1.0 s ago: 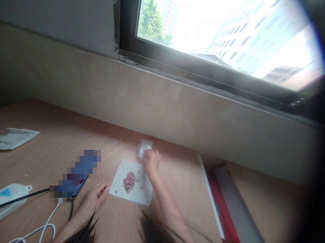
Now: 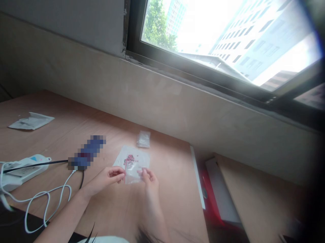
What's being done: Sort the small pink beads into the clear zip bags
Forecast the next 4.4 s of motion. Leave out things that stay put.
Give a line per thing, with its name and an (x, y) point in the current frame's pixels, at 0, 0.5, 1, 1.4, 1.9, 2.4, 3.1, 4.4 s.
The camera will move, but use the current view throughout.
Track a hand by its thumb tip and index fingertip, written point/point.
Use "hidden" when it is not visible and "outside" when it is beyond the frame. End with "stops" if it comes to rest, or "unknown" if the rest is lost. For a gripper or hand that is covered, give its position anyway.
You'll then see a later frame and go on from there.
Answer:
clear zip bag: (134, 169) (129, 168) (127, 171) (123, 167) (127, 167) (125, 162) (125, 163) (120, 159)
left hand: (125, 175)/(126, 178) (128, 176)/(127, 180) (124, 174)/(124, 179) (118, 173)/(123, 166) (126, 178)/(134, 161) (127, 166)/(132, 156) (128, 167)/(132, 157) (123, 164)/(125, 152)
right hand: (145, 169)/(143, 169) (129, 172)/(128, 179) (127, 176)/(128, 181) (124, 176)/(125, 179) (133, 167)/(133, 173) (142, 166)/(141, 167) (139, 163)/(138, 164) (134, 155)/(133, 157)

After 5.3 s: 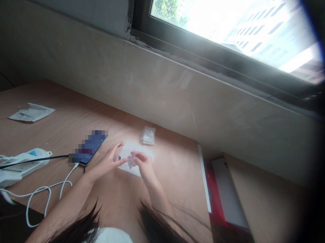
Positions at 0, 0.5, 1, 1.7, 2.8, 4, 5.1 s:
left hand: (125, 159)/(124, 144) (122, 155)/(129, 157) (114, 154)/(117, 154) (117, 159)/(119, 159) (118, 156)/(121, 153) (118, 162)/(121, 159) (121, 160)/(123, 157)
right hand: (134, 158)/(131, 154) (135, 159)/(133, 154) (133, 168)/(133, 167) (139, 158)/(138, 160) (141, 156)/(138, 153) (140, 161)/(139, 161) (135, 162)/(132, 158)

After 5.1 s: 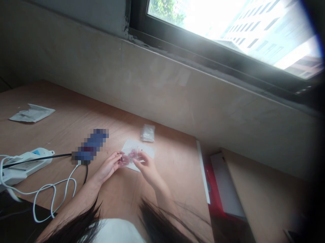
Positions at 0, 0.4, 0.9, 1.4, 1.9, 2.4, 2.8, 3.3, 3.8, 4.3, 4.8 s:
clear zip bag: (130, 156) (131, 158) (131, 156) (131, 159) (129, 166) (129, 163) (156, 170) (173, 171) (172, 174) stops
clear zip bag: hidden hidden hidden hidden hidden hidden hidden hidden (148, 133) (140, 154) (139, 162)
left hand: (123, 156)/(125, 154) (126, 157)/(129, 153) (129, 150)/(129, 152) (129, 152)/(126, 156) (134, 158)/(132, 164) (131, 156)/(131, 163) (125, 151)/(127, 153) (119, 157)/(120, 160) (118, 157)/(120, 161) (125, 155)/(129, 155) (133, 171)/(129, 173)
right hand: (136, 158)/(133, 154) (137, 158)/(132, 155) (140, 152)/(139, 150) (140, 154)/(141, 156) (137, 157)/(136, 160) (137, 159)/(136, 160) (157, 167)/(156, 168) (173, 166)/(179, 163) (154, 139)/(151, 138) (151, 157)/(150, 157) (138, 165)/(139, 168)

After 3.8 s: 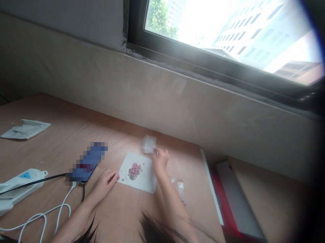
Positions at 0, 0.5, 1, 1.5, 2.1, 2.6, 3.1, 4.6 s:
clear zip bag: (149, 144) (142, 172) (141, 183) (136, 182) (130, 181) (124, 172) stops
left hand: (118, 174)/(119, 179) (126, 174)/(130, 173) (135, 195)/(130, 197) (131, 186)/(124, 193) (125, 184)/(137, 173) (128, 179)/(130, 164) (130, 176)/(130, 163) (130, 176)/(130, 164)
right hand: (156, 151)/(153, 150) (155, 175)/(153, 174) (140, 186)/(141, 189) (134, 185)/(136, 191) (138, 186)/(138, 194) (144, 165)/(143, 163) (136, 166)/(136, 164) (140, 164)/(139, 164)

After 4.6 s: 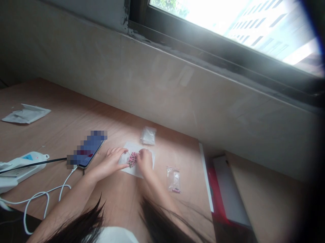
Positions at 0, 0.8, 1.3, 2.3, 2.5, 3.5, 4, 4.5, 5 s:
clear zip bag: (123, 159) (124, 159) (124, 160) (123, 158) (124, 159) (132, 165) (133, 167) (133, 169) (129, 170)
left hand: (128, 164)/(129, 153) (129, 165)/(129, 153) (129, 165)/(129, 154) (128, 163)/(128, 152) (129, 164)/(129, 153) (129, 160)/(129, 160) (131, 160)/(130, 164) (131, 161)/(129, 166) (135, 164)/(135, 169)
right hand: (138, 154)/(138, 154) (139, 156)/(139, 156) (135, 155)/(135, 157) (137, 157)/(137, 157) (133, 156)/(132, 156) (141, 162)/(141, 165) (143, 161)/(141, 163) (143, 163)/(143, 165) (138, 163)/(137, 165)

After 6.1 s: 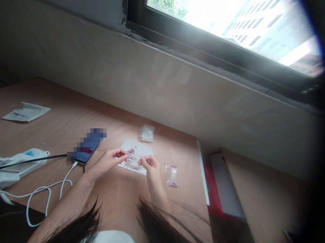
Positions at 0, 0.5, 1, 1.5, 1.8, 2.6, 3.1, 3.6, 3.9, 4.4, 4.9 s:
clear zip bag: (132, 162) (132, 163) (131, 169) (137, 166) (136, 164) (172, 174) stops
clear zip bag: hidden hidden hidden hidden hidden hidden (148, 133) (148, 133) (138, 155) (137, 160) (135, 157)
left hand: (129, 156)/(129, 158) (130, 158)/(129, 160) (134, 163)/(133, 168) (134, 160)/(134, 164) (133, 156)/(134, 158) (118, 161)/(119, 162) (118, 162)/(120, 163) (118, 161)/(119, 163) (121, 156)/(125, 156) (132, 162)/(134, 164) (131, 157)/(131, 162)
right hand: (143, 157)/(143, 161) (140, 158)/(140, 160) (137, 163)/(137, 165) (145, 161)/(145, 166) (143, 164)/(141, 165) (176, 177)/(176, 175) (154, 147)/(154, 138) (158, 138)/(155, 135) (149, 154)/(148, 153) (140, 162)/(142, 163) (139, 161)/(140, 167)

